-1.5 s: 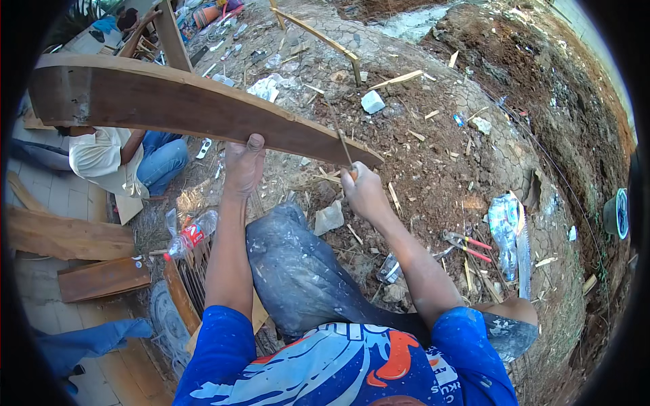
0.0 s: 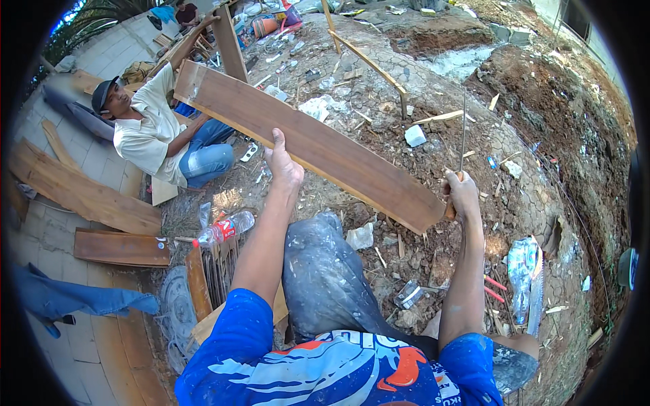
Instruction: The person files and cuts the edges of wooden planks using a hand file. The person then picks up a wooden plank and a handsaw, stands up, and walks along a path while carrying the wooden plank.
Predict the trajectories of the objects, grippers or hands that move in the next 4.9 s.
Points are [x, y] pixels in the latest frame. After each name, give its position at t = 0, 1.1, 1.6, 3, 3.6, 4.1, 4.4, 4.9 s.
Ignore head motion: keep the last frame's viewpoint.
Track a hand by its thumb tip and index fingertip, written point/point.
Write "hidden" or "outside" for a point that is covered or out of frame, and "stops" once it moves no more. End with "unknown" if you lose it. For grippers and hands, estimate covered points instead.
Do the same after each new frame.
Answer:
long brown wooden plank: [310, 144] [370, 164] [326, 61] [304, 156] [296, 154] [289, 162] [285, 170] [286, 173]
long knife-like file with wooden handle: [462, 152] [428, 173] [472, 157] [385, 172] [402, 175] [405, 174] [392, 172] [404, 181]
left hand: [278, 128]/[274, 124] [360, 164]/[377, 152] [338, 97]/[330, 71] [231, 149]/[245, 122] [223, 155]/[238, 131] [229, 165]/[234, 136] [220, 175]/[225, 142] [226, 181]/[235, 147]
right hand: [449, 171]/[449, 182] [413, 173]/[415, 178] [455, 165]/[454, 172] [387, 207]/[396, 210] [398, 206]/[404, 207] [399, 206]/[408, 208] [394, 206]/[402, 206] [403, 207]/[408, 208]

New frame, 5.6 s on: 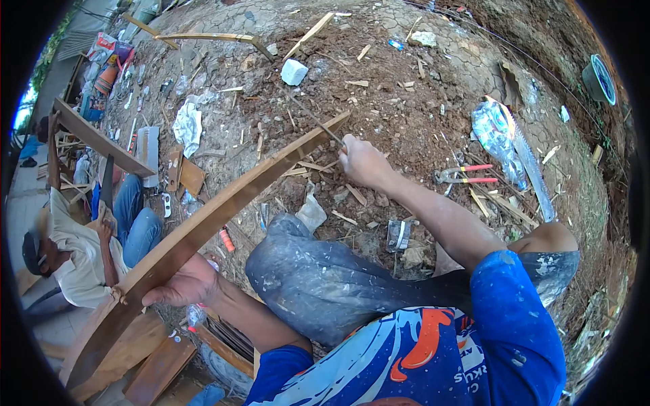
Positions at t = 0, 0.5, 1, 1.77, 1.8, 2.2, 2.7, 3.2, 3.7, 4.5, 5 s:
long brown wooden plank: [198, 229] [199, 238] [198, 227] [149, 161] [151, 161] [158, 156] [184, 168] [197, 222] [203, 238] [189, 268] [207, 231]
long knife-like file with wooden handle: [323, 127] [321, 129] [345, 121] [341, 119] [338, 120] [321, 122] [326, 140] [301, 138] [317, 140] [357, 134] [328, 135]
left hand: [148, 298]/[130, 254] [146, 305]/[131, 258] [149, 295]/[129, 253] [98, 183]/[102, 158] [96, 189]/[100, 164] [101, 190]/[106, 168] [103, 229]/[106, 184] [117, 304]/[129, 269] [126, 313]/[139, 285] [145, 314]/[151, 292] [134, 311]/[148, 281]
right hand: [344, 155]/[352, 151] [349, 154]/[356, 149] [366, 149]/[372, 146] [353, 142]/[360, 148] [351, 143]/[358, 148] [337, 149]/[343, 151] [330, 158]/[343, 160] [324, 179]/[337, 175] [335, 173]/[346, 170] [367, 159]/[375, 157] [361, 154]/[371, 152]

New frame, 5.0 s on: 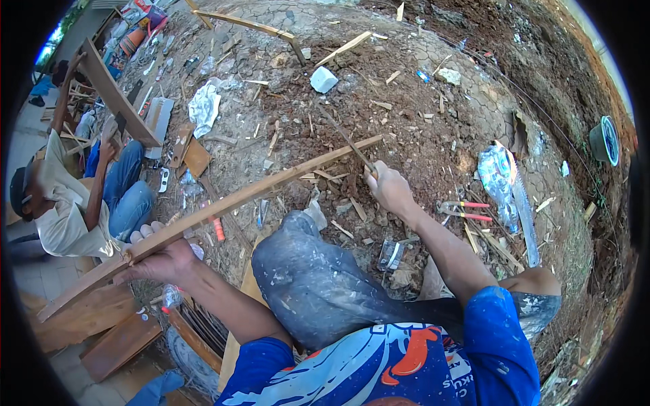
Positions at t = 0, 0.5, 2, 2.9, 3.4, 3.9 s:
long brown wooden plank: [215, 208] [196, 193] [207, 221] [216, 212] [217, 220] [205, 225]
long knife-like file with wooden handle: [350, 144] [308, 138] [334, 142] [338, 141] [356, 141] [405, 157]
left hand: [114, 276]/[137, 246] [106, 263]/[104, 214] [126, 294]/[115, 246] [130, 288]/[118, 251] [129, 296]/[118, 255] [138, 288]/[135, 248]
right hand: [378, 170]/[387, 170] [334, 174]/[347, 175] [362, 175]/[372, 174] [365, 176]/[371, 174] [378, 171]/[386, 170] [400, 172]/[410, 176]

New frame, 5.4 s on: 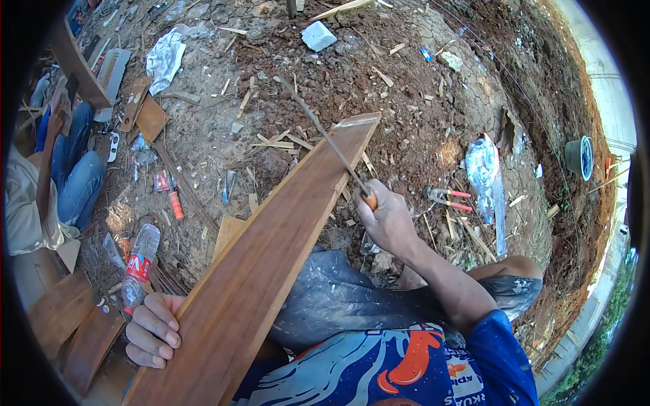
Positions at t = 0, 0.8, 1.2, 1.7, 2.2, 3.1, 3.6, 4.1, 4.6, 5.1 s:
long brown wooden plank: [256, 269] [246, 275] [243, 264] [242, 251] [230, 248] [166, 185] [264, 23] [287, 106] [234, 177] [228, 185]
long knife-like file with wooden handle: [333, 146] [309, 164] [343, 134] [362, 120] [383, 120] [425, 138] stops
left hand: [158, 365]/[167, 367] [148, 352]/[162, 356] [147, 350]/[158, 354] [141, 339]/[149, 341] [134, 331]/[146, 326] [50, 273]/[50, 213] [129, 13]/[145, 28] [242, 41]/[259, 48] [253, 86]/[313, 72] [245, 92]/[311, 76]
right hand: [357, 205]/[364, 204] [357, 193]/[364, 193] [356, 187]/[365, 185] [364, 166]/[372, 166] [382, 152]/[389, 157] [367, 128]/[384, 93] [361, 126]/[350, 113] [351, 147]/[330, 136] [326, 330]/[302, 270] [340, 341]/[315, 281]

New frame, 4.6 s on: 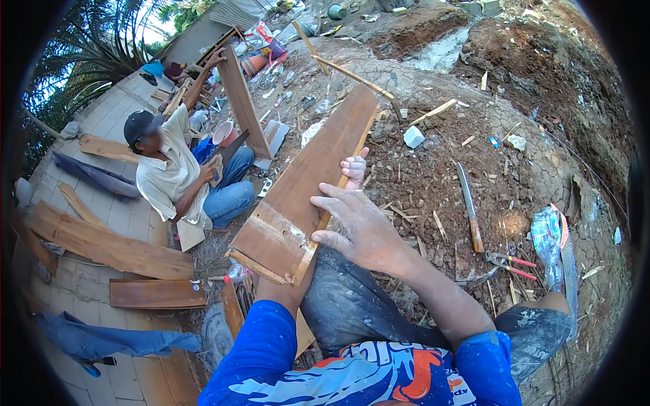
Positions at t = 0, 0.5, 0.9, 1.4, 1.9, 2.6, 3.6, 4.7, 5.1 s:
long brown wooden plank: [315, 178] [314, 183] [346, 182] [359, 174] [348, 133] [311, 162] [299, 219] [297, 228] [281, 236]
long knife-like file with wooden handle: [470, 208] [470, 208] [470, 208] [470, 208] [470, 208] [450, 187] [375, 211] [422, 205] [422, 223]
left hand: [338, 156]/[365, 152] [337, 160]/[366, 154] [354, 155]/[377, 147] [369, 136]/[372, 138] [311, 71]/[333, 66] [297, 154]/[312, 153] [292, 213]/[294, 209] [290, 221]/[295, 216] [292, 227]/[297, 225]
right hand: [319, 238]/[318, 199] [321, 245]/[319, 200] [344, 251]/[337, 183] [359, 205]/[352, 177] [406, 200]/[402, 187] [450, 219]/[459, 220] [383, 246]/[393, 246] [423, 238]/[430, 242] [428, 244]/[435, 246]

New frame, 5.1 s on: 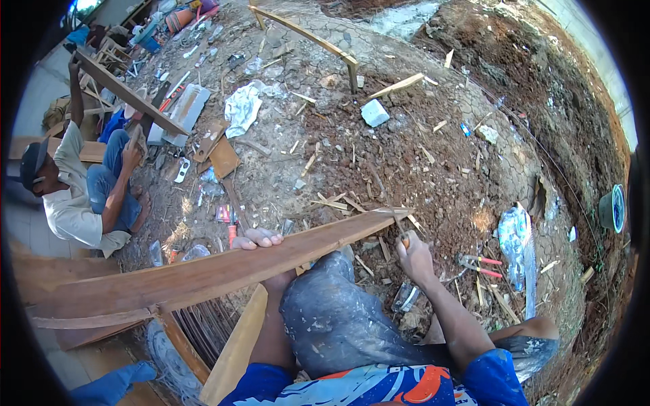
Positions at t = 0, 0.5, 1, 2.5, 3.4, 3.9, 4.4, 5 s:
long brown wooden plank: [234, 269] [255, 255] [254, 256] [252, 259] [255, 265] [246, 264] [246, 261] [229, 258]
long knife-like file with wooden handle: [393, 213] [384, 199] [396, 202] [386, 201] [388, 202] [412, 208] [418, 200] [453, 214]
left hand: [247, 252]/[252, 247] [237, 248]/[241, 241] [243, 256]/[244, 244] [250, 264]/[250, 245] [247, 259]/[250, 250] [250, 268]/[253, 250] [251, 269]/[250, 250] [174, 303]/[173, 268]
right hand: [403, 238]/[408, 239] [396, 234]/[403, 234] [402, 238]/[409, 239] [385, 242]/[393, 244] [406, 236]/[412, 236] [409, 231]/[415, 230] [415, 230]/[423, 231] [501, 67]/[455, 56]

